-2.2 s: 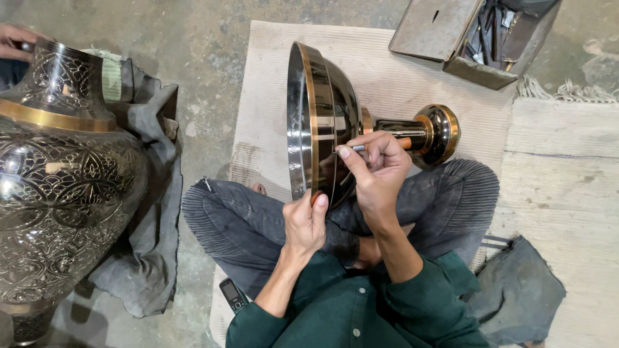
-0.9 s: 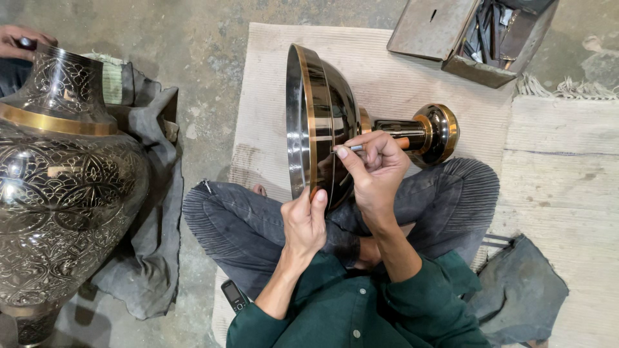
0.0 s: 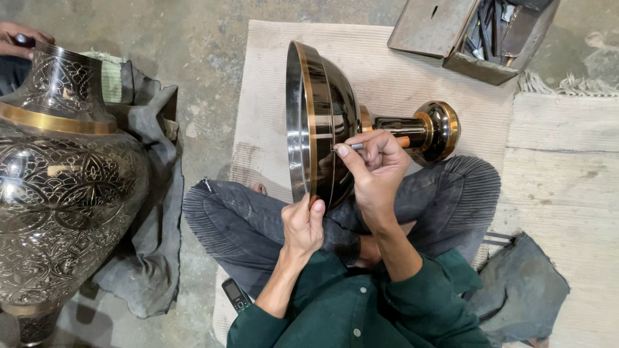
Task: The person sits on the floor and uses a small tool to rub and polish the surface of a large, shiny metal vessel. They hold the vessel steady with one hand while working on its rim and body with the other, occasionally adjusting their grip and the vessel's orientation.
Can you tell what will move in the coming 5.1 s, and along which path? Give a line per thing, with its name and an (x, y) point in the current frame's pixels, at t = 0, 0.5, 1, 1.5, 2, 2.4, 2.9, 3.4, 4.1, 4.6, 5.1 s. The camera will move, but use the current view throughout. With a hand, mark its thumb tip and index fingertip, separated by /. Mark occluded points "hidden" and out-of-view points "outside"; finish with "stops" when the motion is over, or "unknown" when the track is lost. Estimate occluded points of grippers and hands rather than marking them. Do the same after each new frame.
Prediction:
left hand: (322, 197)/(319, 204) (322, 183)/(324, 187) (323, 198)/(322, 201) (323, 186)/(324, 185) (324, 193)/(323, 194) (321, 189)/(321, 195) (319, 182)/(320, 186) (320, 180)/(321, 187) (321, 176)/(321, 184) (320, 172)/(323, 173) (318, 174)/(325, 176)

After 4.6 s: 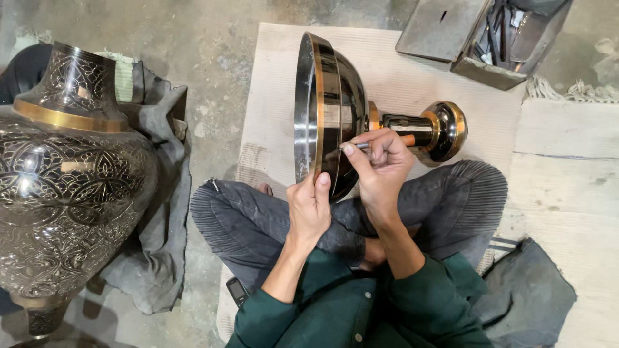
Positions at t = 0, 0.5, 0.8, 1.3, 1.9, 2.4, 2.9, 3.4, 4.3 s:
black and gold metal pedestal bowl: (348, 119) (346, 124) (344, 130) (340, 143) (350, 144) (338, 153) (338, 153) (337, 135) (338, 131)
small orange-handled metal tool: (377, 144) (382, 147) (435, 198) (475, 234) (472, 217) (471, 215) (403, 165) (373, 146) (371, 146)
left hand: (325, 171)/(328, 173) (324, 173)/(330, 175) (325, 177)/(326, 187) (327, 183)/(324, 197) (332, 210)/(326, 203) (205, 220)/(180, 221) (263, 251)/(241, 230) (327, 209)/(316, 208) (328, 204)/(319, 210)
right hand: (350, 146)/(371, 158) (359, 149)/(377, 156) (412, 194)/(424, 194) (452, 227)/(456, 221) (445, 217)/(455, 200) (445, 216)/(455, 200) (384, 171)/(392, 153) (349, 145)/(360, 131) (347, 147)/(358, 144)

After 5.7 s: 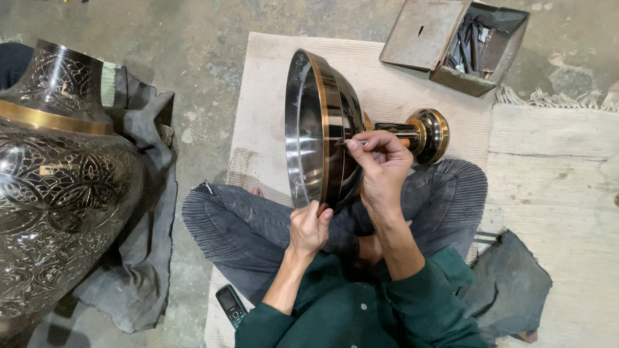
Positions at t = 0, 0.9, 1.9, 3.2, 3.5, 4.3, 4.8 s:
left hand: (332, 206)/(320, 214) (331, 193)/(326, 201) (332, 194)/(328, 199) (331, 200)/(323, 206) (328, 205)/(321, 211) (331, 198)/(326, 203) (330, 196)/(327, 205)

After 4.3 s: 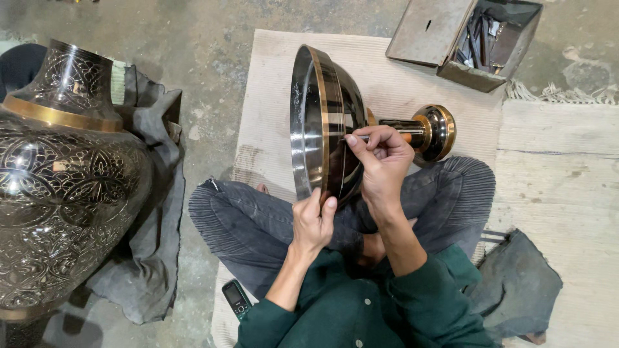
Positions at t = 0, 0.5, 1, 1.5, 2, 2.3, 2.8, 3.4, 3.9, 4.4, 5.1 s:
left hand: (333, 194)/(328, 199) (332, 193)/(329, 201) (333, 181)/(334, 186) (331, 194)/(329, 197) (333, 178)/(333, 182) (331, 195)/(326, 204) (330, 182)/(331, 189) (329, 195)/(327, 203) (330, 175)/(329, 190) (330, 195)/(327, 202) (330, 177)/(328, 183)

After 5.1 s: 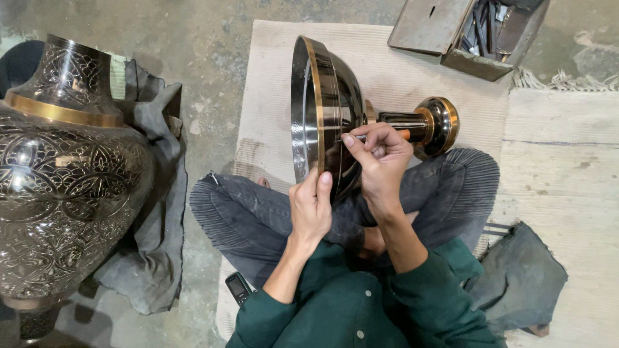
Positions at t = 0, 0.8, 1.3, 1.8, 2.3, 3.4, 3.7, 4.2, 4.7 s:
left hand: (329, 172)/(328, 178) (330, 166)/(330, 177) (328, 190)/(326, 194) (329, 169)/(328, 176) (329, 187)/(326, 196) (325, 188)/(321, 200) (326, 177)/(323, 191) (331, 188)/(325, 195) (330, 175)/(328, 180)

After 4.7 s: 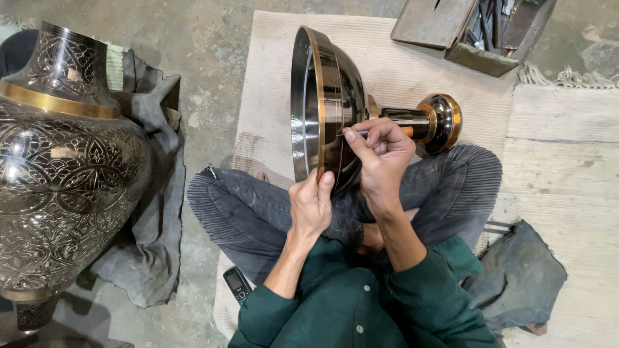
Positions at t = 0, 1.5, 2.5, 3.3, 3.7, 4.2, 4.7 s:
left hand: (331, 170)/(329, 176) (329, 178)/(328, 181) (325, 182)/(321, 187) (327, 163)/(327, 175) (327, 181)/(325, 189) (330, 159)/(330, 171) (326, 181)/(323, 193)

